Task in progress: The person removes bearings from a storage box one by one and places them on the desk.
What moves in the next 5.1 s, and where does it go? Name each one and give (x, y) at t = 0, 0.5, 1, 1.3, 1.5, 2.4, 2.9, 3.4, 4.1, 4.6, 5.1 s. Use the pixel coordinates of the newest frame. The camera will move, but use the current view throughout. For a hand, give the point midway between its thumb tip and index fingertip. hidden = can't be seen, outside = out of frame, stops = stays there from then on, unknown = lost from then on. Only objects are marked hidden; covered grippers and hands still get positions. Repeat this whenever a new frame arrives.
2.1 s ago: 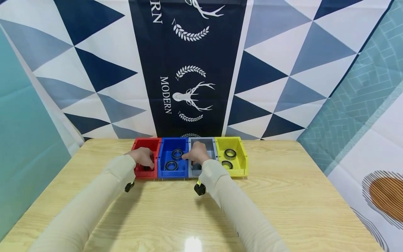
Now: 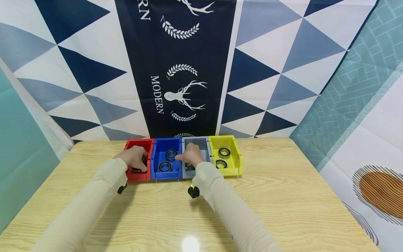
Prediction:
black and steel ring bearing: (138, 168) (141, 162) (140, 166) (137, 169) (136, 171) (130, 183) (128, 187) (126, 190) (119, 191) (116, 192) (115, 193)
left hand: (153, 167) (154, 164) (152, 165) (151, 167) (149, 170) (143, 180) (141, 184) (138, 187) (132, 191) (129, 194) (127, 195)

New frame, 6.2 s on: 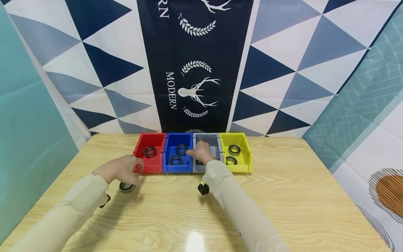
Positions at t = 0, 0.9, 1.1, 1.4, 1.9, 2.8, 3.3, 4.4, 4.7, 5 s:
left hand: (146, 177) (155, 156) (156, 152) (159, 150) (161, 150) (162, 154) stops

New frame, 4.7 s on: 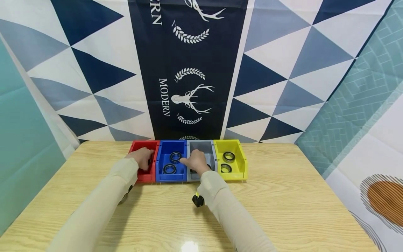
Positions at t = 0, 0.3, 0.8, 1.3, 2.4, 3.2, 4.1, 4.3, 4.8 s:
black and steel ring bearing: (149, 159) (149, 160) (148, 159) (144, 157) (141, 168) (140, 188) (137, 194) stops
left hand: (156, 162) (157, 162) (160, 161) (157, 158) (153, 168) (153, 191) (149, 199) stops

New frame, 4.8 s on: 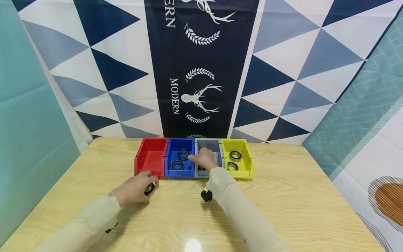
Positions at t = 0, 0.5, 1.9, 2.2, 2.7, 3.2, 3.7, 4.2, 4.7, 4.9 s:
black and steel ring bearing: (178, 165) (178, 165) (178, 165) (178, 165) (178, 165) (178, 165) (178, 165) (178, 165) (179, 165) (184, 159)
left hand: (159, 194) (163, 186) (184, 156) (188, 158) (190, 161) (188, 166) (188, 166) (190, 165) (192, 164) (194, 160)
right hand: (199, 159) (200, 155) (228, 154) stops

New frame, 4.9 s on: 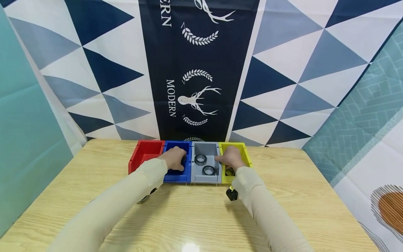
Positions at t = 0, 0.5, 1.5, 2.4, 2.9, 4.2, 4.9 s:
black and steel ring bearing: (181, 163) (180, 162) (175, 176) (170, 187) (167, 191) (163, 196) (162, 197)
left hand: (191, 164) (192, 163) (188, 178) (182, 188) (179, 192) (174, 202) (173, 204)

